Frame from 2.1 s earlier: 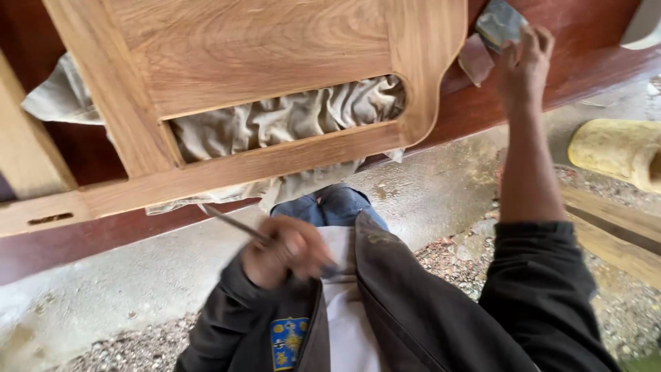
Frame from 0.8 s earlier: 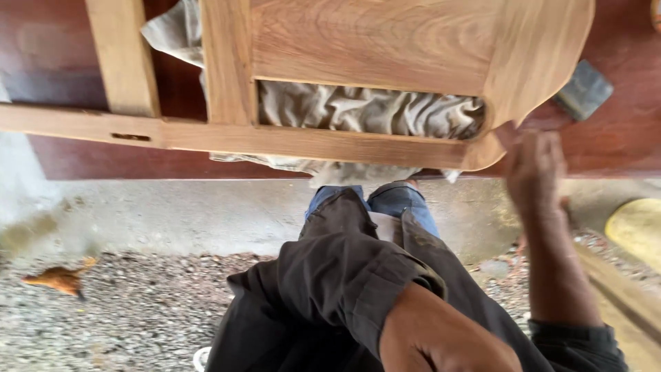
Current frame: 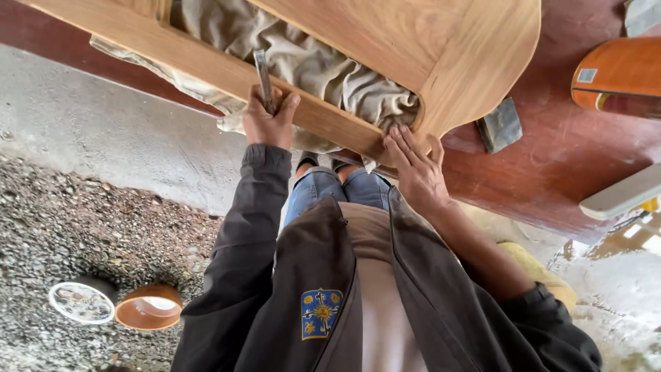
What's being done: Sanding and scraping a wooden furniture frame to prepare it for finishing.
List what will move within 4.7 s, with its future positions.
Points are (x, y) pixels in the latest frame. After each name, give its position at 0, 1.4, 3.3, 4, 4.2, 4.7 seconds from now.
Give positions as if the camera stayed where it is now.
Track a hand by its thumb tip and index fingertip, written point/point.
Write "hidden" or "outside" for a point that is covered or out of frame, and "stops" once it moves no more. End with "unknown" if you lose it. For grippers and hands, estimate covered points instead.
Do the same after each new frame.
metal chisel: (264, 83) (267, 89) (231, 114) (237, 107) (233, 114) (230, 113)
left hand: (297, 95)/(278, 101) (296, 97)/(279, 107) (242, 116)/(237, 106) (252, 106)/(250, 103) (247, 111)/(239, 100) (245, 112)/(235, 100)
right hand: (399, 154)/(386, 138) (384, 155)/(373, 135) (386, 138)/(379, 117) (401, 164)/(390, 135) (412, 149)/(397, 132) (417, 146)/(400, 131)

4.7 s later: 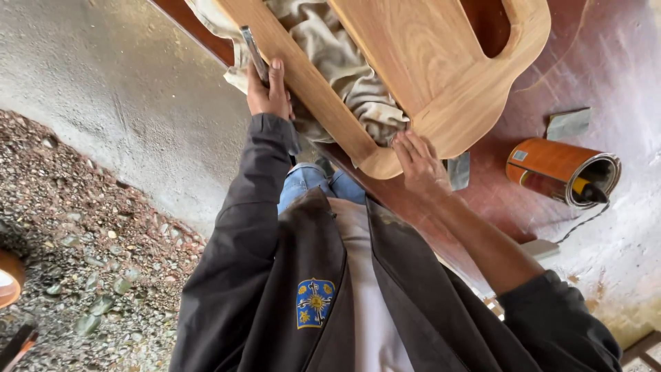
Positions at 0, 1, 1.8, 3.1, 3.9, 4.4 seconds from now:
right hand: (407, 156)/(397, 139) (414, 146)/(403, 134) (402, 157)/(392, 142) (388, 154)/(380, 144) (402, 155)/(390, 139) (410, 150)/(396, 135)

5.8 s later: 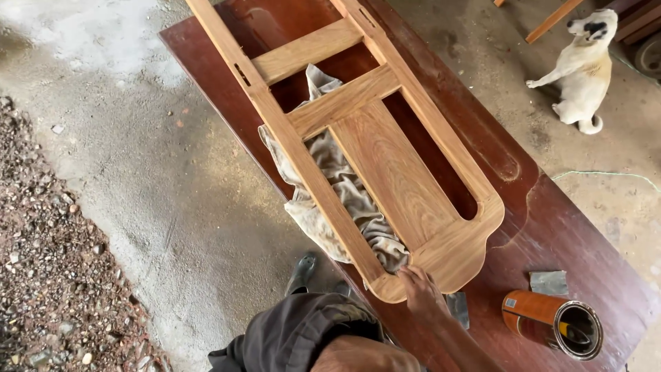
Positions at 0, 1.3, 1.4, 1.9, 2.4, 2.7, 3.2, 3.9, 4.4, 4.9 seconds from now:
metal chisel: hidden hidden hidden (306, 210) (318, 212) stops
right hand: (411, 285)/(400, 271) (409, 283)/(400, 273) (408, 283)/(401, 275) (407, 279)/(398, 267) (400, 290)/(392, 276) (399, 278)/(387, 271) (409, 282)/(394, 269) (411, 276)/(399, 262) (432, 271)/(421, 252) (392, 276)/(385, 266)

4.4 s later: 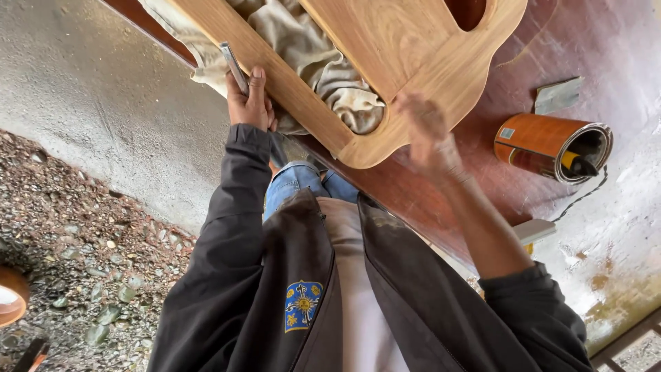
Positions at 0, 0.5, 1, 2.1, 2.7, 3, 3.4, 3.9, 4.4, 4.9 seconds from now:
metal chisel: (236, 69) (236, 67) (234, 68) (233, 73) (233, 73) (217, 72) (169, 26) (172, 26) (219, 43) (218, 50)
left hand: (257, 67)/(253, 75) (257, 66)/(253, 73) (255, 66)/(251, 75) (250, 61)/(251, 64) (250, 68)/(246, 63) (235, 67)/(238, 58) (186, 22)/(194, 17) (192, 20)/(205, 34) (235, 40)/(216, 35) (239, 49)/(215, 42)
right hand: (418, 125)/(401, 103) (365, 139)/(354, 126) (360, 145)/(348, 131) (318, 104)/(308, 83) (307, 101)/(291, 77) (258, 52)/(238, 22) outside (204, 7)/outside (364, 144)/(352, 124) (398, 137)/(373, 121)

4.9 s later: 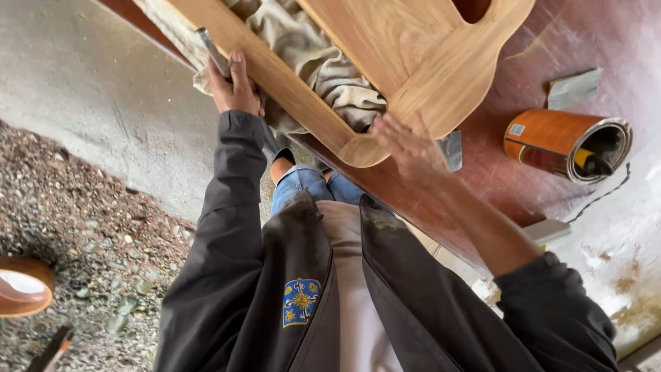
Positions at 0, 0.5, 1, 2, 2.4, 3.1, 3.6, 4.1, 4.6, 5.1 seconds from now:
metal chisel: (216, 55) (220, 56) (214, 52) (209, 55) (208, 56) (386, 124) (364, 126) (340, 79) (257, 66) (257, 72)
folded dark gray sandpaper: (450, 151) (450, 151) (450, 151) (450, 151) (450, 151) (444, 153) (448, 150) (381, 122) (380, 127) (371, 134)
left hand: (235, 53)/(214, 46) (233, 56)/(212, 52) (231, 53)/(211, 46) (224, 55)/(213, 41) (223, 57)/(214, 43) (371, 143)/(377, 119) (362, 138)/(351, 139) (340, 101)/(327, 103) (284, 75)/(218, 53) (283, 71)/(221, 60)
right hand: (397, 139)/(372, 123) (362, 142)/(350, 127) (364, 140)/(350, 132) (343, 154)/(322, 137) (348, 110)/(319, 82) (435, 159)/(458, 141) (463, 154)/(467, 140) (385, 143)/(380, 131) (372, 152)/(361, 137) (362, 148)/(355, 135)

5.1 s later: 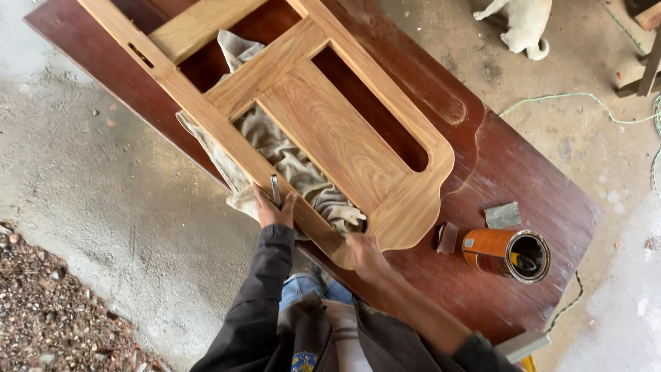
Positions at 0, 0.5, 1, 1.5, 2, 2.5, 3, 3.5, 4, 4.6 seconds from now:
folded dark gray sandpaper: (355, 236) (348, 240) (351, 239) (353, 239) (356, 238) (374, 218) (356, 219) (357, 226) (358, 232) (344, 238)
right hand: (349, 242)/(343, 233) (352, 245)/(346, 241) (357, 247)/(351, 243) (358, 245)/(349, 238) (371, 248)/(360, 243) (369, 235)/(360, 224) (366, 234)/(357, 227) (375, 237)/(359, 224) (372, 242)/(357, 228) (354, 250)/(343, 236)

